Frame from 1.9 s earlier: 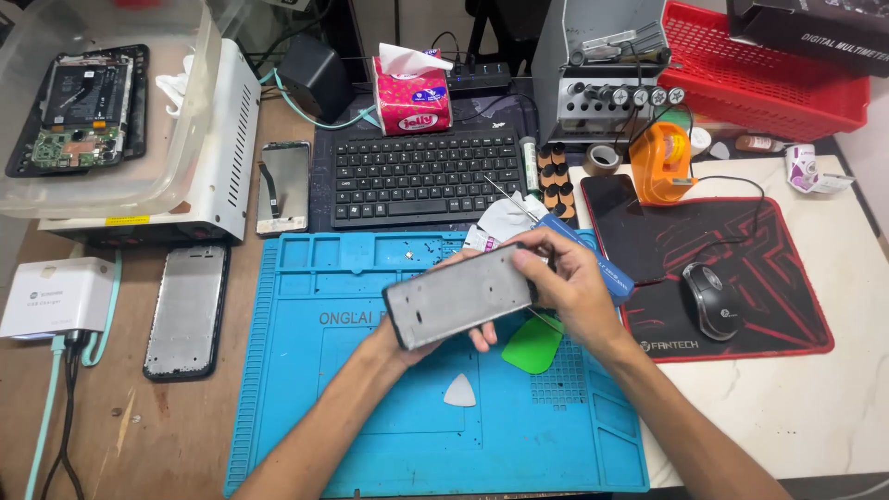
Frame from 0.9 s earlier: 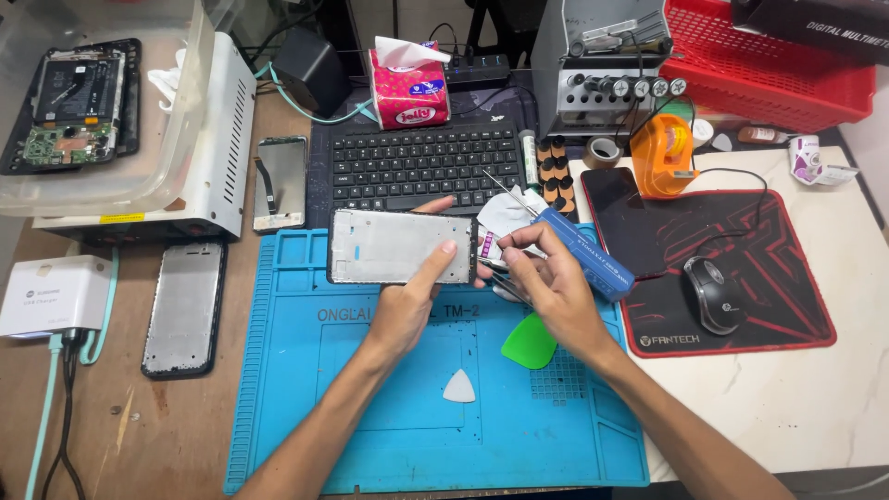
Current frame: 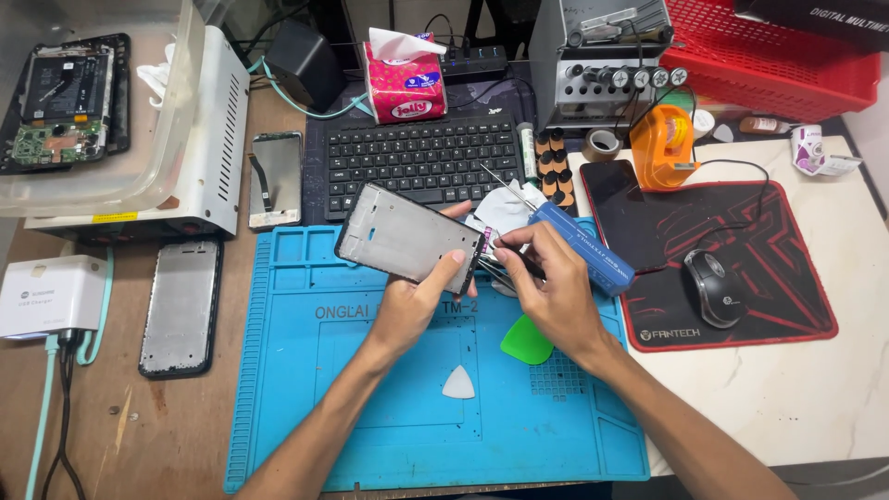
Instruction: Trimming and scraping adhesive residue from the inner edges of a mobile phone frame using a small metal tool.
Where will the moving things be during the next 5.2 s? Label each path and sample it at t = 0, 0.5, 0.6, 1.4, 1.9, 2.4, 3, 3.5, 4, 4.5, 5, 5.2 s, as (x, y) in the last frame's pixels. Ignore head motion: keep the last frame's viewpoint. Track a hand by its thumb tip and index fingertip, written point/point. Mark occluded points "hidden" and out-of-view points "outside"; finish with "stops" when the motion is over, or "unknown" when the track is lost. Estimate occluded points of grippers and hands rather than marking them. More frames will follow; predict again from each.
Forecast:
left hand: (462, 251)/(471, 207) (460, 255)/(472, 212) (460, 252)/(475, 221) (456, 254)/(464, 211) (460, 253)/(466, 205) (461, 256)/(472, 217) (458, 256)/(466, 209) (462, 257)/(479, 232) (459, 255)/(474, 217) (461, 261)/(475, 222) (456, 254)/(471, 214) (461, 254)/(477, 221)
right hand: (499, 250)/(501, 244) (497, 252)/(486, 241) (495, 255)/(484, 243) (510, 249)/(497, 236) (500, 256)/(486, 230) (496, 260)/(484, 242) (492, 262)/(480, 243) (492, 266)/(482, 255) (490, 267)/(476, 252) (493, 265)/(483, 257) (491, 269)/(476, 252) (490, 266)/(478, 250)

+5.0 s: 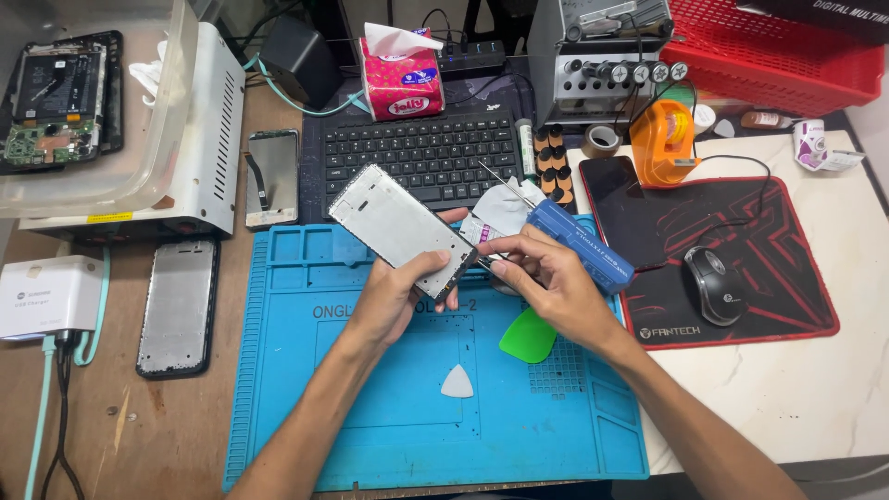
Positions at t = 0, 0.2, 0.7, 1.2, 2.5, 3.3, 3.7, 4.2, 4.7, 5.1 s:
black and silver phone frame: (403, 233) (405, 235) (404, 236) (406, 237) (404, 234) (409, 239) (428, 247) (423, 247) (411, 242) (387, 237)
small dark metal trimming tool: (504, 260) (506, 263) (507, 261) (507, 263) (505, 261) (533, 258) (514, 264) (501, 271) (511, 269) (496, 277)
left hand: (452, 255)/(468, 213) (457, 254)/(474, 220) (454, 256)/(465, 212) (457, 256)/(472, 214) (453, 257)/(468, 210) (464, 260)/(478, 212) (481, 262)/(501, 244) (457, 264)/(462, 216) (447, 259)/(454, 211) (429, 251)/(431, 192)
right hand: (488, 268)/(473, 251) (488, 266)/(475, 249) (492, 264)/(480, 249) (491, 263)/(476, 250) (488, 265)/(471, 250) (481, 270)/(481, 249) (493, 262)/(493, 258) (493, 271)/(492, 272) (493, 262)/(497, 269) (482, 272)/(491, 288)

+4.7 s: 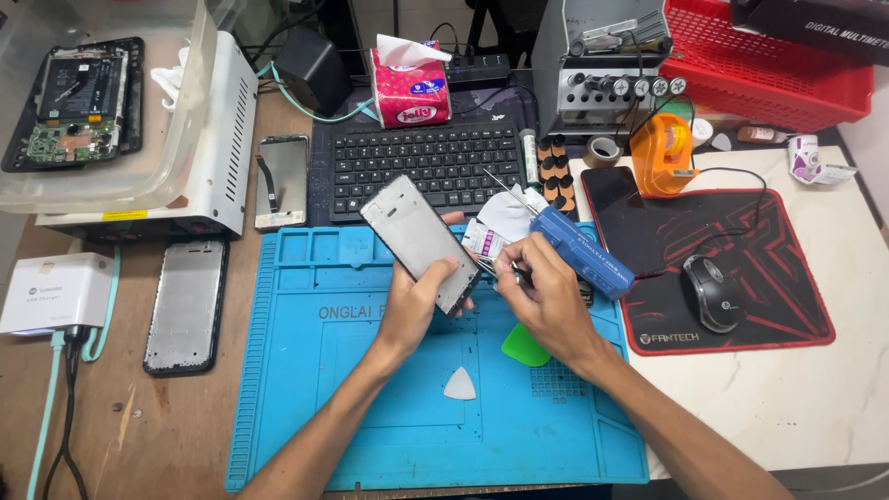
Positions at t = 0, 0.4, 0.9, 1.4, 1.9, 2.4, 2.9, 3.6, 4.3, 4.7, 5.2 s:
black and silver phone frame: (420, 243) (397, 236) (387, 238) (390, 241) (396, 240) (390, 239) (396, 239) (400, 241) (399, 240) (408, 246) (401, 244)
small dark metal trimming tool: (515, 271) (501, 279) (490, 284) (496, 293) (498, 281) (500, 279) (494, 289) stops
left hand: (455, 259)/(461, 214) (437, 251)/(439, 195) (411, 245)/(420, 187) (425, 247)/(419, 192) (426, 249)/(429, 193) (414, 243)/(421, 187) (423, 246)/(426, 194) (423, 249)/(430, 196) (423, 251)/(432, 193) (432, 256)/(442, 199) (425, 252)/(433, 195)
right hand: (498, 265)/(502, 271) (487, 273)/(496, 290) (475, 286)/(471, 281) (475, 287)/(471, 281) (480, 280)/(475, 277) (481, 282)/(477, 280) (480, 290)/(477, 291) stops

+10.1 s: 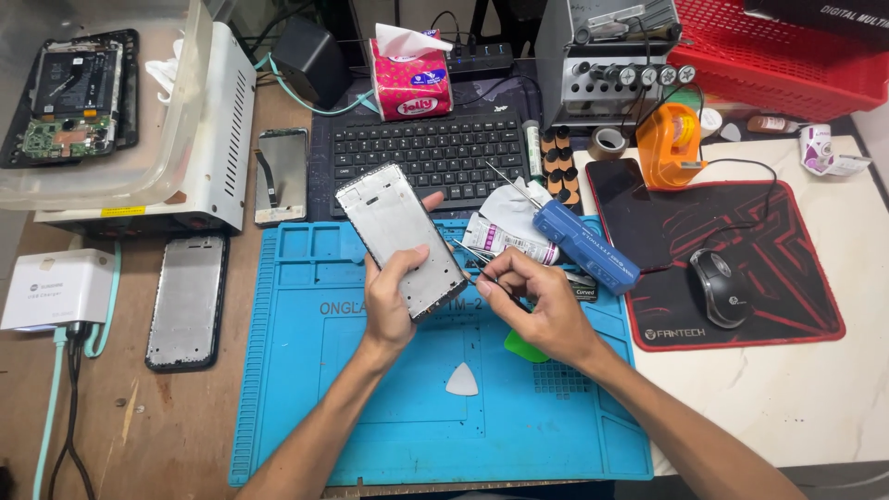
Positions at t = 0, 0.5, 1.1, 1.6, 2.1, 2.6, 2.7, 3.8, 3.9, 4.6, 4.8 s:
left hand: (425, 245)/(432, 198) (429, 246)/(435, 203) (429, 249)/(436, 204) (420, 244)/(424, 193) (422, 246)/(430, 196) (422, 250)/(428, 201) (419, 247)/(424, 199) (405, 250)/(422, 190) (406, 249)/(423, 191) (422, 251)/(425, 197) (419, 245)/(421, 190)

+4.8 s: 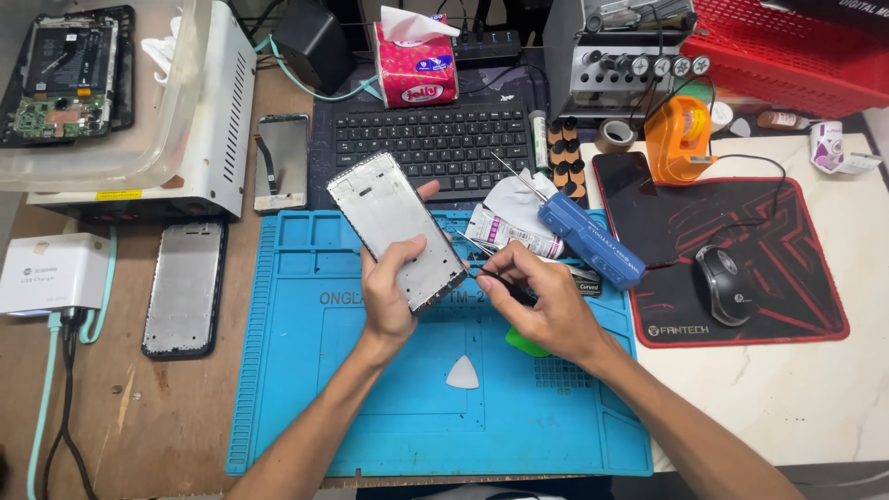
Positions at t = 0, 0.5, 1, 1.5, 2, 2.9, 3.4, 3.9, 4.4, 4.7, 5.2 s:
small dark metal trimming tool: (503, 285) (502, 282) (502, 281) (502, 285) (502, 284) (501, 280) (506, 280) (507, 274) (506, 280) (508, 278) (513, 268)
left hand: (423, 236)/(427, 179) (428, 248)/(428, 210) (430, 246)/(430, 200) (443, 227)/(416, 204) (437, 229)/(412, 210) (430, 243)/(425, 209) (424, 243)/(427, 186) stops
right hand: (484, 281)/(483, 275) (483, 278)/(482, 274) (479, 273)/(478, 269) (482, 277)/(480, 275) (481, 279)/(481, 278) (479, 271)/(480, 268) (485, 276)/(484, 272) (487, 273)/(486, 270) (485, 276)/(486, 273) (486, 275)/(487, 272) (481, 280)/(486, 257)

